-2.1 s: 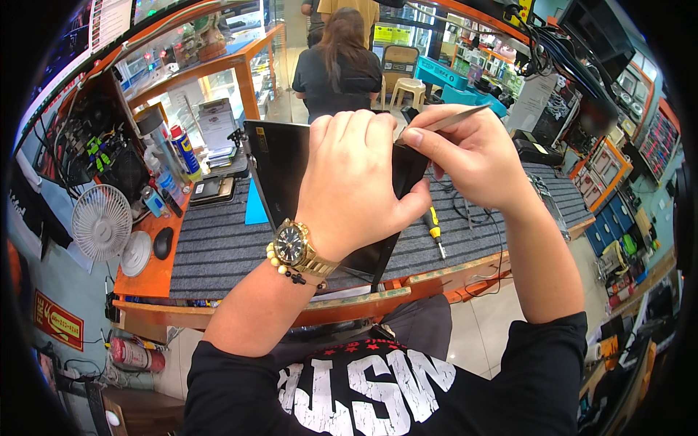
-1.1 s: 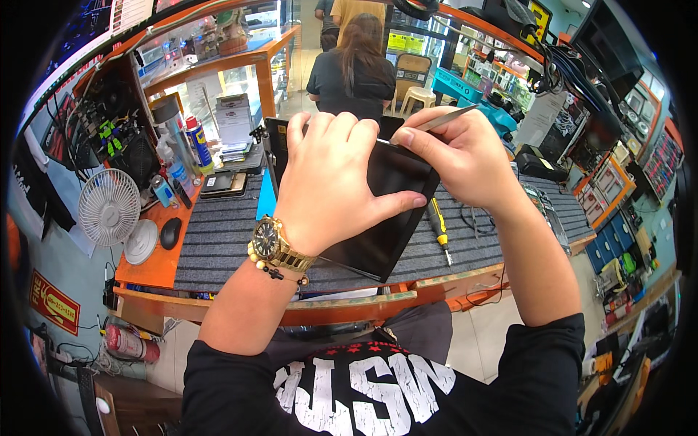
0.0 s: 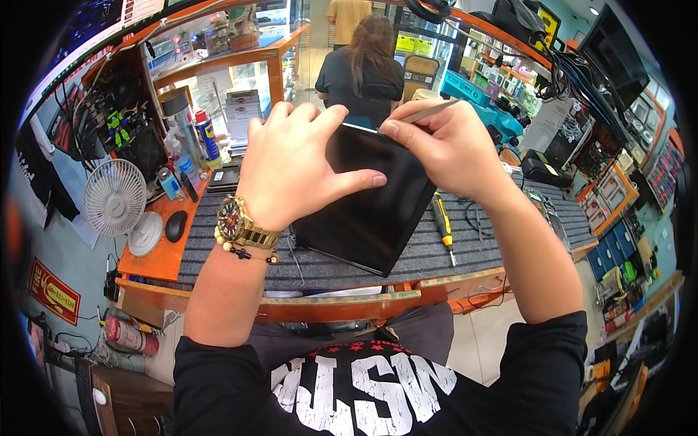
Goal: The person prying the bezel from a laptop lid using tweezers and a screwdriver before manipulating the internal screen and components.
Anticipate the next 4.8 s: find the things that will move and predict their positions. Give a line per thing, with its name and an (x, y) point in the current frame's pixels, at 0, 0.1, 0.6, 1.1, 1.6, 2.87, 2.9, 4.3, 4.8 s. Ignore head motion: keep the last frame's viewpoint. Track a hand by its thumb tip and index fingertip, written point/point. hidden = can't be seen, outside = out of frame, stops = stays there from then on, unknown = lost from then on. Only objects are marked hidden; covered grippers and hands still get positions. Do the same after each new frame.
metal tweezers: (421, 114) (415, 113) (403, 99) (388, 97) (378, 110) hidden hidden (395, 98) (393, 100)
left hand: (370, 180)/(340, 110) (370, 179)/(340, 110) (374, 174)/(337, 116) (375, 174)/(338, 120) (376, 175)/(339, 119) (284, 127)/(289, 125) (285, 126)/(291, 127) (296, 139)/(296, 143) (296, 138)/(297, 141)
right hand: (389, 128)/(394, 134) (383, 125)/(387, 129) (377, 120)/(385, 122) (367, 119)/(379, 119) (364, 122)/(365, 115) (410, 128)/(408, 124) (424, 136)/(421, 130) (370, 126)/(374, 125) (371, 122)/(379, 128)

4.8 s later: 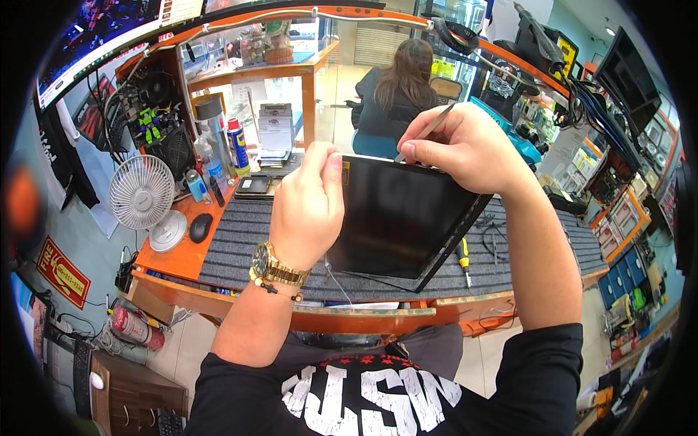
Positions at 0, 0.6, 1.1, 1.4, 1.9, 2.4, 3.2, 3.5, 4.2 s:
metal tweezers: (428, 130) (416, 129) (417, 129) (417, 137) (411, 146) (403, 127) (384, 122) stops
right hand: (407, 148)/(412, 154) (396, 147)/(401, 151) (396, 147)/(401, 153) (392, 153)/(394, 150) (389, 159)/(388, 149) (383, 145)/(384, 145) (363, 143)/(361, 140) (354, 158)/(356, 148) (367, 139)/(373, 143)

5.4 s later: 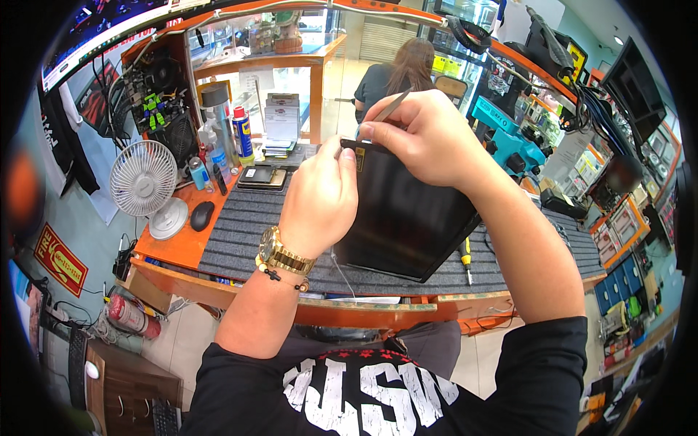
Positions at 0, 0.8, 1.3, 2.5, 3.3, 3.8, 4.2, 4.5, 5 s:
metal tweezers: (385, 112) (369, 132) (365, 139) (369, 101) (374, 91) (433, 108) (422, 127) (422, 136) (477, 185)
left hand: (350, 153)/(349, 146) (351, 154)/(350, 147) (351, 153)/(352, 145) (345, 151)/(346, 124) (362, 157)/(351, 140) (363, 155)/(352, 139) (357, 154)/(349, 140) (332, 153)/(342, 139) (334, 172)/(344, 148)
right hand: (367, 132)/(368, 129) (352, 145)/(352, 135) (356, 152)/(357, 143) (351, 123)/(355, 137) (363, 108)/(368, 115) (413, 110)/(412, 106) (402, 132)/(406, 133) (403, 138)/(409, 138) (447, 153)/(455, 154)

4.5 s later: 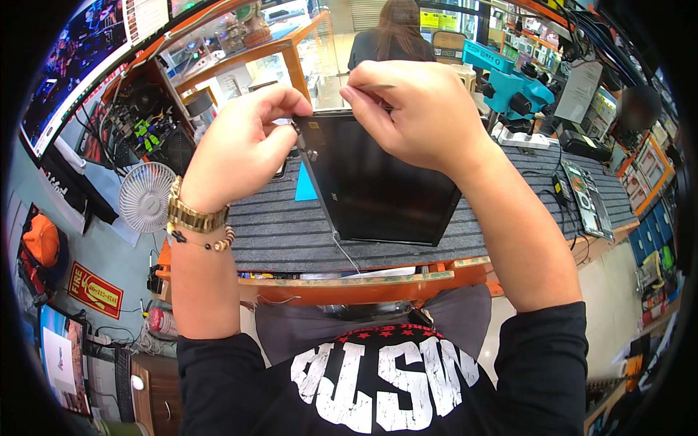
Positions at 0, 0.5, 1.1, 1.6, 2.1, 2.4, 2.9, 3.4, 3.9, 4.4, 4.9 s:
laptop lid with screen: (382, 181) (366, 174) (354, 152) (370, 176) (417, 174) (447, 182) (469, 185) (471, 182) (464, 186) (458, 189) (456, 187)
black plastic screen bezel: (384, 183) (375, 178) (368, 159) (378, 176) (423, 174) (457, 179) (478, 182) (478, 180) (469, 185) (463, 187) (461, 186)
metal tweezers: (373, 88) (444, 129) (385, 179) (425, 185) (464, 225) (493, 221) (512, 218) (523, 210) (511, 217) (510, 196) (507, 201)
left hand: (288, 131)/(300, 114) (294, 150)/(301, 122) (288, 150)/(296, 123) (361, 149)/(359, 122) (403, 178)/(420, 129) (449, 174)/(458, 132) (465, 180)/(476, 139) (460, 183)/(474, 138) (449, 189)/(458, 138) (442, 189)/(452, 133) (440, 191)/(450, 136)
right hand: (351, 96)/(359, 94) (401, 99)/(406, 97) (356, 177)/(354, 177) (397, 175)/(397, 169) (432, 196)/(442, 196) (469, 189)/(482, 193) (488, 188)/(493, 192) (493, 183)/(491, 192) (481, 189)/(482, 194) (472, 181)/(471, 193) (472, 184)/(471, 194)

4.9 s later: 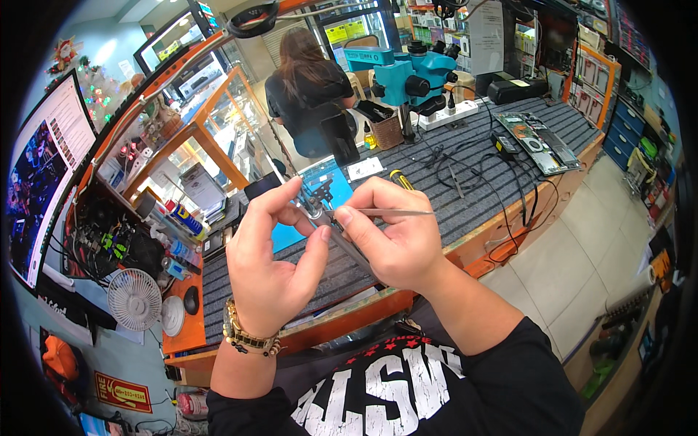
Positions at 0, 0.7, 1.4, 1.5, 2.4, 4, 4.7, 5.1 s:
laptop lid with screen: (327, 221) (320, 223) (283, 212) (282, 211) (276, 237) (263, 214) (255, 231) (262, 237)
black plastic screen bezel: (332, 218) (322, 220) (277, 214) (273, 214) (255, 247) (259, 219) (250, 234) (263, 228)
metal tweezers: (384, 213) (371, 201) hidden hidden (404, 235) stops
left hand: (318, 230)/(297, 181) (315, 230)/(288, 181) (230, 247)/(225, 200) (225, 251)/(223, 207) (221, 249)/(214, 210) (211, 221)/(190, 202) (203, 254)/(185, 236) (203, 249)/(186, 232)
right hand: (341, 212)/(346, 220) (330, 213)/(335, 223) (413, 225)/(418, 227) (416, 237)/(424, 239) (220, 218)/(221, 201) (271, 242)/(263, 213) (272, 296)/(271, 271) (299, 302)/(306, 280)

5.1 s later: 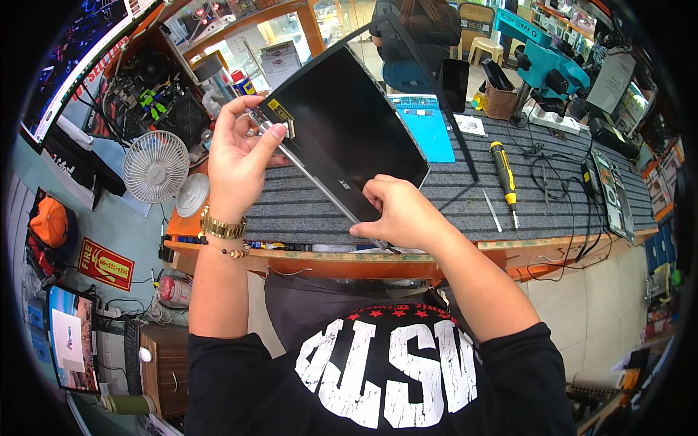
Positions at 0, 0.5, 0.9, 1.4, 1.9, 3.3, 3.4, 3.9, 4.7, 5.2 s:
laptop lid with screen: (344, 142) (346, 162) (379, 204) stops
black plastic screen bezel: (365, 131) (363, 141) (368, 187) (359, 189) (355, 176) (590, 158) (595, 177) (627, 198) (607, 174) (584, 177)
left hand: (279, 126)/(263, 100) (272, 160)/(259, 147) (314, 236)/(299, 215) (304, 226)/(299, 224) (299, 222)/(295, 221) (205, 196)/(190, 189) (208, 195)/(200, 194) (199, 198)/(187, 188) (308, 269)/(320, 274) (369, 262)/(389, 287)
right hand: (361, 230)/(380, 209) (376, 235)/(388, 215) (422, 250)/(433, 236) (428, 231)/(431, 225) (423, 224)/(426, 221) (591, 222)/(592, 217) (600, 239)/(601, 234) (625, 240)/(624, 243) (614, 187)/(620, 182) (459, 271)/(460, 254)

